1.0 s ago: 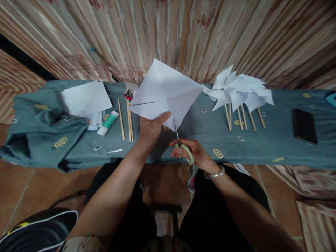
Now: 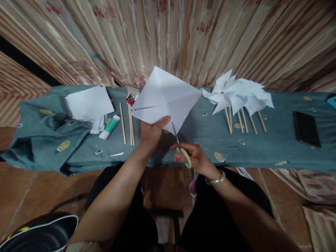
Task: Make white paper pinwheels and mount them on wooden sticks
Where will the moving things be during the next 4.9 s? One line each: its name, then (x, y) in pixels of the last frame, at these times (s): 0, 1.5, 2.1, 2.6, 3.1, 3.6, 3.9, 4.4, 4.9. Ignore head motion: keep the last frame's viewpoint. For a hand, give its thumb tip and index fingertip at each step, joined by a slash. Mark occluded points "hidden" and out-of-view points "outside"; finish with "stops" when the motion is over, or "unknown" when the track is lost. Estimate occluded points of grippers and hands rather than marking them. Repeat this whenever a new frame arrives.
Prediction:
white paper square with diagonal slits: (166, 99) (169, 102) (171, 103) (173, 105) stops
scissors with light green handles: (179, 147) (180, 144) (181, 144) (182, 144) (182, 143) stops
left hand: (171, 116)/(163, 109) (173, 119)/(168, 117) (175, 121)/(169, 117) (177, 124)/(170, 120) (177, 124)/(171, 119) (178, 125)/(172, 122) stops

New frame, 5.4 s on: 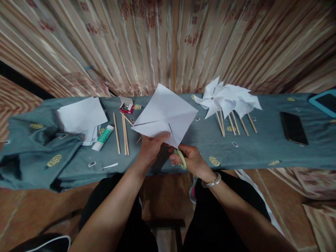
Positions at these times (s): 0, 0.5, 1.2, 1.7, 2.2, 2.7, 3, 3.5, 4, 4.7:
white paper square with diagonal slits: (166, 115) (159, 115) (187, 132) (183, 117) (161, 102) (169, 109) (170, 109) (169, 109) stops
scissors with light green handles: (177, 149) (203, 141) (215, 130) (209, 125) (187, 155) (188, 152) stops
left hand: (171, 133)/(165, 131) (162, 133)/(156, 127) (174, 135)/(175, 137) (185, 135)/(179, 133) (165, 124)/(160, 122) (173, 129)/(168, 127) stops
right hand: (167, 158)/(168, 155) (200, 146)/(192, 146) (201, 137)/(201, 133) (196, 129)/(197, 128) (185, 164)/(177, 160) (185, 161)/(177, 157) (185, 161)/(177, 157) (182, 162)/(177, 157) (180, 163)/(177, 158) (178, 164)/(179, 159)

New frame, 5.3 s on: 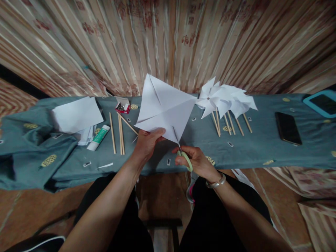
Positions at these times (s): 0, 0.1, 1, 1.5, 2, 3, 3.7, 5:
white paper square with diagonal slits: (164, 110) (164, 110) (167, 115) (169, 116) stops
left hand: (168, 130)/(163, 129) (168, 130)/(163, 128) (172, 132)/(167, 129) (172, 134)/(167, 134) (172, 135)/(167, 134) (173, 136)/(168, 133) stops

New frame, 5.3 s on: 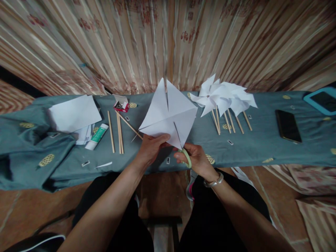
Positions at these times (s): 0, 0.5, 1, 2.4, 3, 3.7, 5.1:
white paper square with diagonal slits: (170, 116) (170, 117) (152, 106) (175, 128) (165, 121) (147, 110) (150, 111)
scissors with light green handles: (183, 148) (183, 148) (183, 153) (207, 122) (194, 124) (174, 155) (172, 151)
left hand: (173, 136)/(169, 133) (174, 136)/(169, 133) (159, 126)/(153, 121) (162, 132)/(167, 130) (169, 134)/(163, 127) (155, 123)/(148, 114) (157, 125)/(153, 119)
right hand: (172, 155)/(175, 156) (172, 155)/(177, 156) (177, 163)/(176, 159) (191, 130)/(195, 125) (179, 130)/(184, 126) (166, 163)/(167, 163) (163, 162)/(167, 159)

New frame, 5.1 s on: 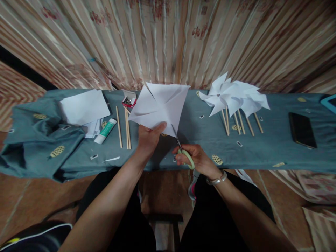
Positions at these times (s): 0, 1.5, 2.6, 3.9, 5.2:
white paper square with diagonal slits: (161, 107) (168, 114) (171, 115) (173, 118) (178, 129)
scissors with light green handles: (181, 148) (181, 147) (183, 146) (184, 147) (218, 132)
left hand: (167, 121)/(162, 115) (173, 129)/(169, 126) (174, 130)/(169, 127) (176, 133)/(172, 131) (184, 141)/(177, 132)
right hand: (172, 160)/(175, 157) (173, 158)/(174, 154) (172, 156)/(176, 154) (173, 152)/(175, 155) (217, 138)/(223, 133)

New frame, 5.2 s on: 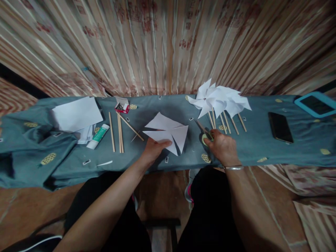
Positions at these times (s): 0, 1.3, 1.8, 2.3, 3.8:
left hand: (174, 142)/(168, 135) (174, 155)/(173, 141) (174, 155)/(173, 141) (174, 154)/(173, 141) (171, 156)/(171, 140)
right hand: (205, 139)/(211, 134) (179, 131)/(184, 119) (189, 126)/(194, 117) (179, 148)/(171, 144) (179, 148)/(170, 142)

